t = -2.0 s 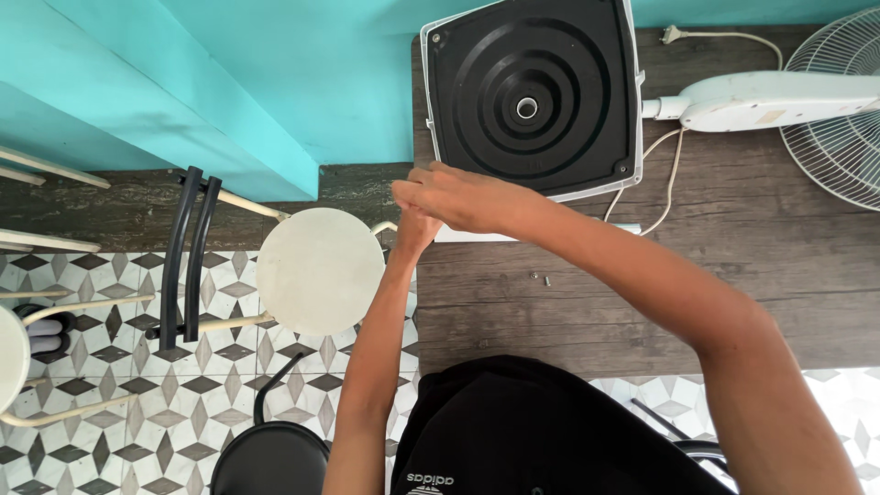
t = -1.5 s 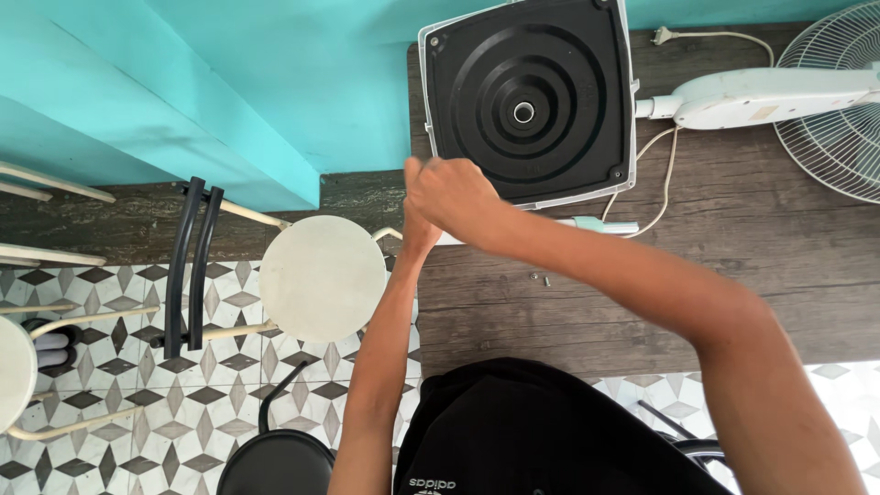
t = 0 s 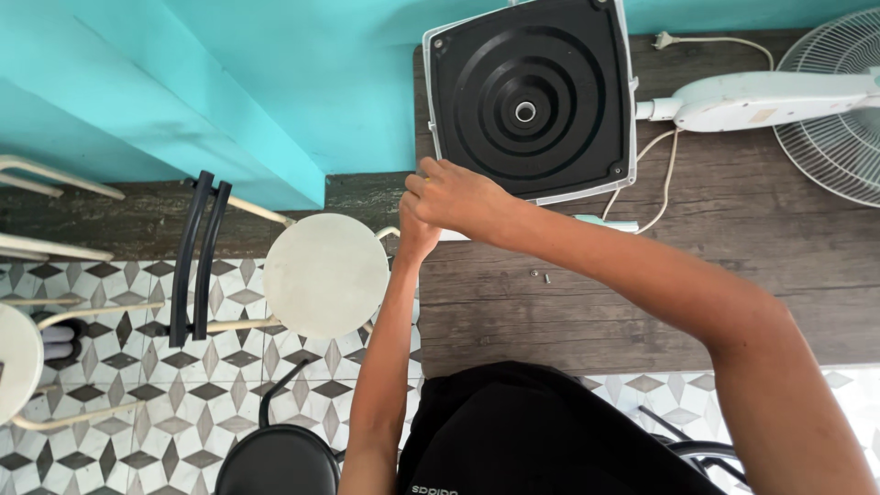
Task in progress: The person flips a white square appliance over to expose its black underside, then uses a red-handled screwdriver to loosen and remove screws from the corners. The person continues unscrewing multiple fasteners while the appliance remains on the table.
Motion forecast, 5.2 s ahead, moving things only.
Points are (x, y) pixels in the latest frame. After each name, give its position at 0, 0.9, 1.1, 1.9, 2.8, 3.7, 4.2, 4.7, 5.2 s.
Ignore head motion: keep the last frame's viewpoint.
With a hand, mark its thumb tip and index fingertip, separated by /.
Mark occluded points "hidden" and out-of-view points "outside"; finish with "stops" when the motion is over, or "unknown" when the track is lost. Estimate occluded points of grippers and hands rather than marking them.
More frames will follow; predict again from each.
right hand: (444, 206)/(423, 201) (458, 206)/(430, 194) (458, 211)/(423, 203) (471, 201)/(448, 185) (473, 212)/(448, 198) (464, 208)/(441, 188) (452, 212)/(422, 187) (462, 203)/(443, 192) (458, 200)/(410, 164)

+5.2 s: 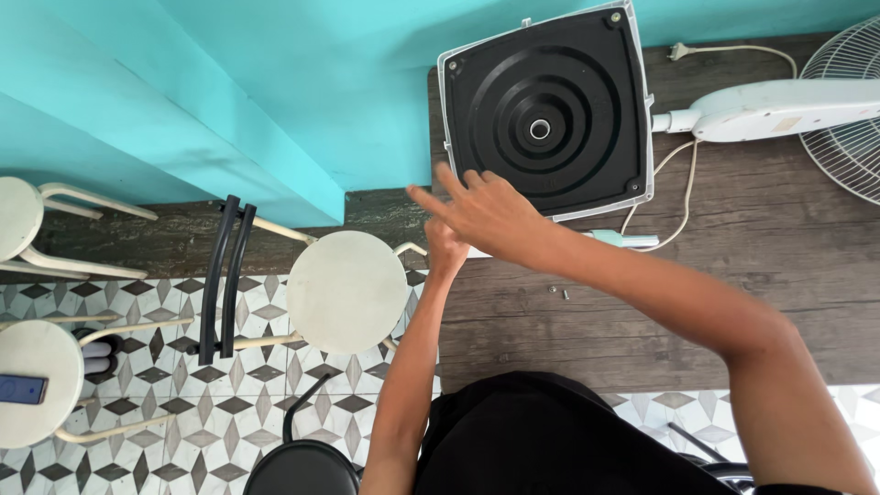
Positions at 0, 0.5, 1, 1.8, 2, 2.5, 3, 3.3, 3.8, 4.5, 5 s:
red-handled screwdriver: hidden hidden hidden (459, 206) (458, 205) (470, 193) (489, 201) (513, 215) (608, 223) (660, 224) (650, 240)
small metal screw: hidden hidden hidden hidden hidden hidden (443, 208) (453, 219) (492, 246) (544, 284) (549, 278)
left hand: (475, 217)/(469, 206) (475, 215)/(469, 212) (473, 207)/(464, 212) (480, 215)/(463, 201) (481, 211)/(463, 198) (467, 213)/(460, 218) (449, 213)/(441, 205) (451, 222)/(448, 216) (473, 253)/(474, 253) (540, 286)/(541, 284) (540, 285)/(541, 275)
right hand: (470, 220)/(422, 186) (488, 230)/(458, 210) (491, 225)/(472, 205) (486, 227)/(467, 211) (486, 228)/(460, 210) (487, 214)/(465, 199) (502, 215)/(501, 203) (528, 229)/(530, 218) (644, 230)/(652, 219) (697, 268)/(667, 247) (655, 282)/(643, 232)

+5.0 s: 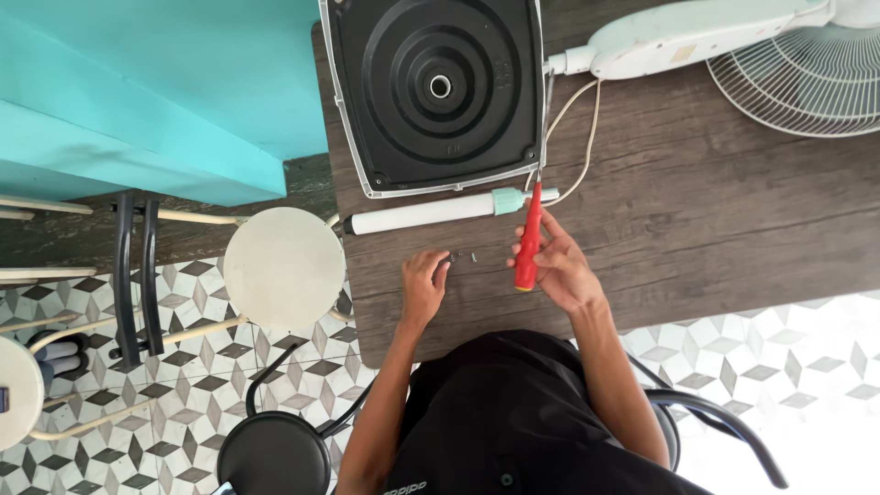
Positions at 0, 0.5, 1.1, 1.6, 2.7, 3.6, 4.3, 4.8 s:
red-handled screwdriver: (533, 213) (517, 196) (497, 198) (476, 204) (514, 141) (499, 97) (503, 97) (503, 89)
small metal screw: (451, 257) hidden hidden hidden (475, 252) stops
left hand: (447, 264)/(446, 254) (512, 267)/(494, 230) (493, 249)/(490, 225) (478, 257)/(472, 235) (517, 203)/(498, 182) (512, 142)/(490, 123) (517, 141)/(492, 122) (519, 128)/(492, 110)
right hand: (537, 260)/(530, 204) (516, 241)/(514, 188) (531, 168)/(555, 142) (534, 158)/(545, 135) (503, 130)/(512, 85) (479, 83)/(482, 63) (483, 82)/(485, 62) (483, 78)/(486, 55)

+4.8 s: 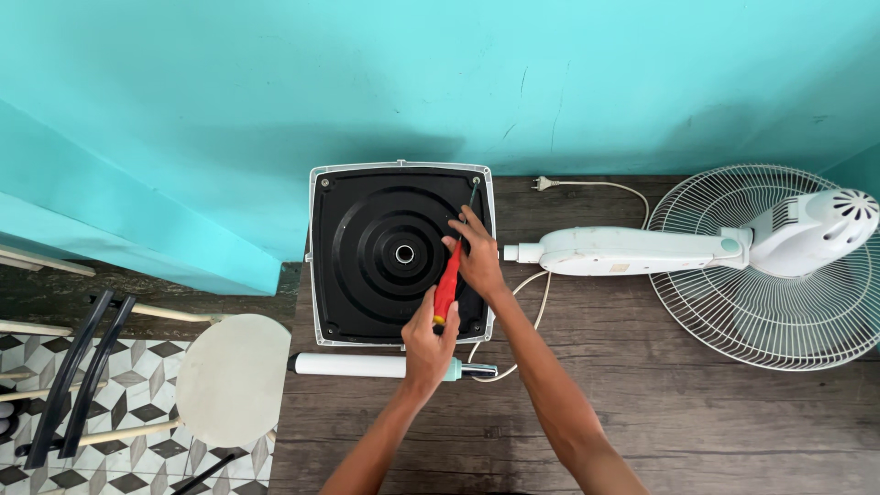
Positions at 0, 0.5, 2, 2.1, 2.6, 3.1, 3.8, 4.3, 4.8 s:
red-handled screwdriver: (455, 260) (466, 229) (514, 128) (512, 125) (524, 114) (530, 116) (532, 112) (527, 130) (521, 138)
square white fan base with black underside: (403, 254) (403, 254) (409, 244) (408, 245) (406, 250) (404, 243) (414, 238) (409, 252) (400, 262)
left hand: (455, 306)/(435, 283) (474, 257)/(458, 227) (529, 126)/(533, 110) (533, 129)/(526, 109) (538, 114)/(534, 93) (545, 125)/(525, 98) (354, 192)/(312, 181) (348, 203)/(331, 186) (341, 212)/(322, 201)
right hand: (445, 241)/(451, 221) (457, 216)/(460, 196) (494, 166)/(491, 167) (493, 165)/(491, 163) (496, 167)/(495, 170) (507, 145)/(524, 128) (532, 117)/(546, 97) (516, 119)/(534, 117) (513, 133)/(529, 125)

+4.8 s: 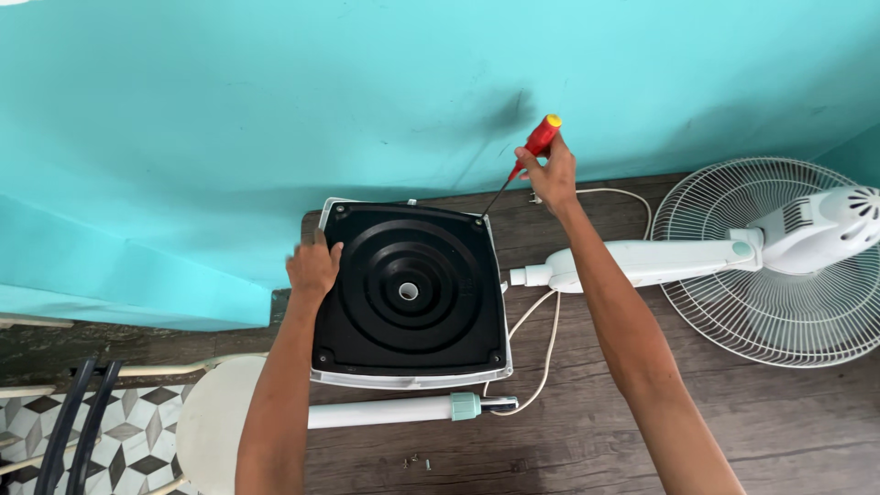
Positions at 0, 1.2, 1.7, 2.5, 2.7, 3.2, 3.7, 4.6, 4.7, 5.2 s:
red-handled screwdriver: (527, 155) (545, 163) (529, 160) (531, 169) (529, 168) stops
square white fan base with black underside: (408, 292) (396, 301) stops
left hand: (340, 245)/(318, 234) (497, 219)/(486, 216) (493, 222)/(491, 218) stops
right hand: (518, 151)/(533, 140) (525, 157)/(541, 151) (523, 158)/(531, 142) (534, 170)/(537, 151) (523, 174)/(538, 162) (517, 161)/(521, 154) (523, 163)/(522, 149) (517, 169)/(516, 156) (520, 169)/(521, 156) (519, 176)/(517, 167)

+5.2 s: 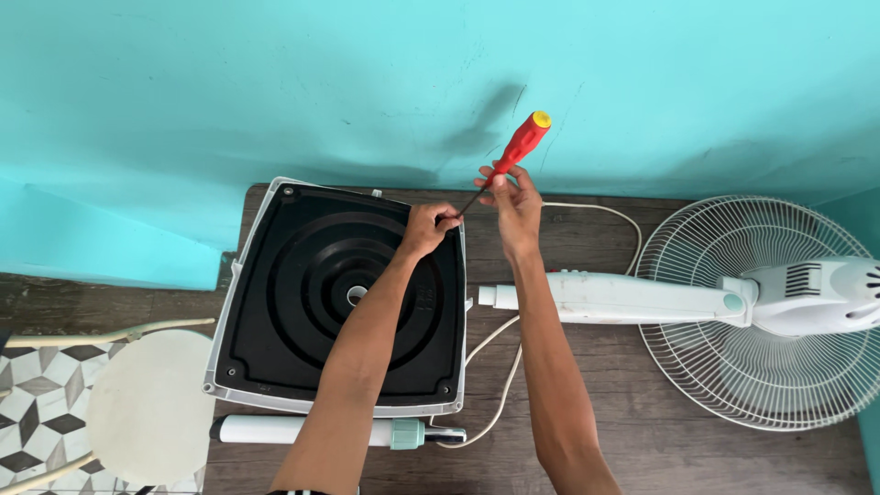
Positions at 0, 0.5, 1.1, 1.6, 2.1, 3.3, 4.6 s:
right hand: (496, 177)/(496, 165) (489, 174)/(486, 166) (484, 180)/(498, 169) (500, 176)/(494, 171) (475, 169)/(489, 169) (477, 164)/(483, 161) (498, 175)/(498, 164)

